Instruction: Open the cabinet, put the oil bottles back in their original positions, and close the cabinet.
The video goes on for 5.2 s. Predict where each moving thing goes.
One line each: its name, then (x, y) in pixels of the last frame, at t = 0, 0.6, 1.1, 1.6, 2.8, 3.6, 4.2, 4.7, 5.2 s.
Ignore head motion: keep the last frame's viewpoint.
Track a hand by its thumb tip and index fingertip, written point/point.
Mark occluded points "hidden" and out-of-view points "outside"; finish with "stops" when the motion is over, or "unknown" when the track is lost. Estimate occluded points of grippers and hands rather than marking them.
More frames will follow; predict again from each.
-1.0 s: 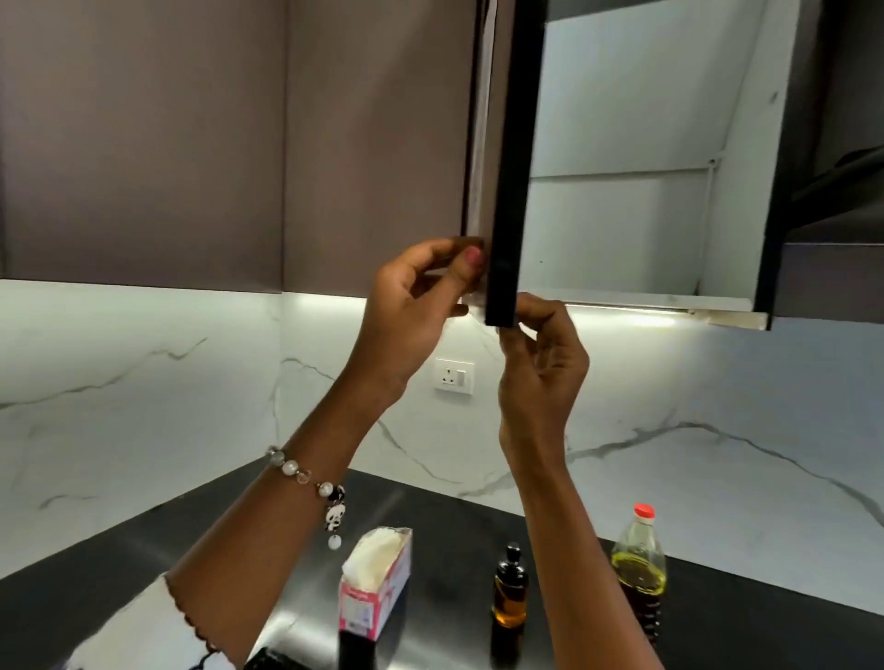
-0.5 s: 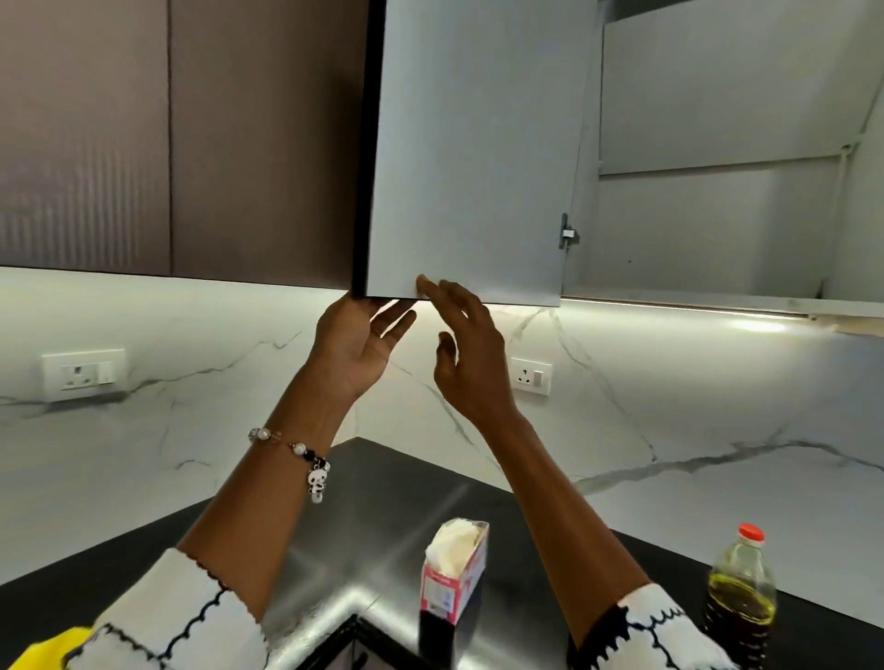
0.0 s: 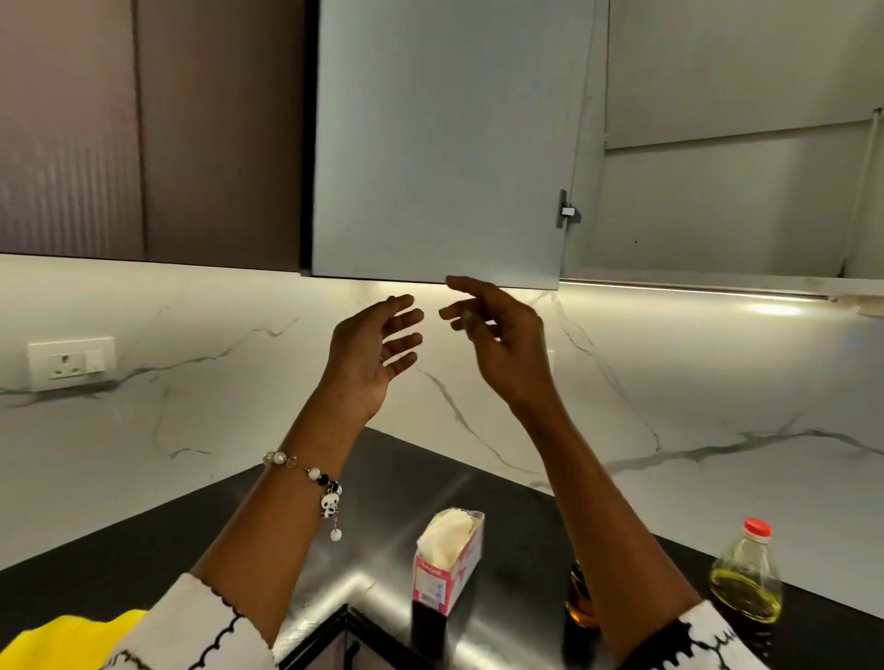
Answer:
small oil bottle with black cap: (580, 600) (580, 600) (588, 586) (591, 586) (675, 326) (683, 233) stops
large oil bottle with red cap: (746, 591) (746, 591) (739, 600) (718, 588) (821, 299) (775, 192) (772, 197) (777, 191) (777, 191)
left hand: (398, 299)/(415, 301) (614, 509)/(621, 509) (600, 608)/(573, 575) (617, 609)/(593, 581) (692, 336)/(676, 319) (709, 234)/(688, 229) (704, 238)/(683, 238) (651, 255)/(645, 243) (507, 282)/(513, 277)
right hand: (471, 307)/(454, 277) (739, 530)/(724, 514) (703, 642)/(771, 646) (675, 617)/(726, 608) (767, 343)/(790, 311) (738, 212)/(779, 188) (738, 220)/(778, 204) (772, 233)/(771, 232) (609, 292)/(603, 299)

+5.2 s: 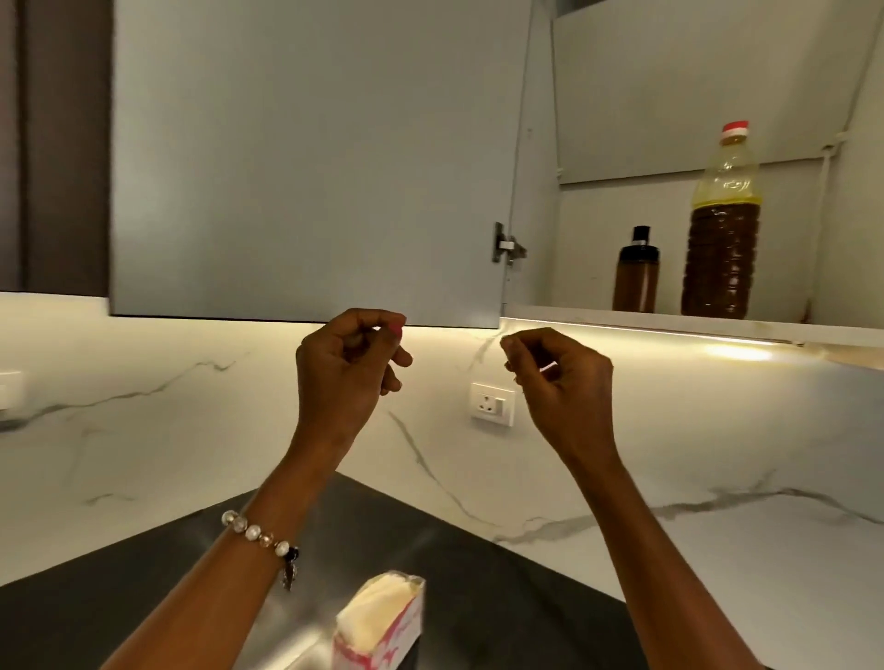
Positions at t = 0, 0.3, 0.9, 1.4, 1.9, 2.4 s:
brown cabinet door with paper sheet: (315, 159) (315, 159) (297, 119) (575, 125) (703, 178) (678, 214)
left hand: (391, 325)/(400, 319) (131, 245)/(122, 227) (123, 246)/(140, 222) (533, 330)/(548, 293) (680, 411)/(701, 348) (654, 396)/(673, 343)
right hand: (511, 338)/(507, 346) (301, 336)/(318, 305) (181, 331)/(253, 268) (569, 338)/(641, 288) outside (855, 360)/(837, 379)

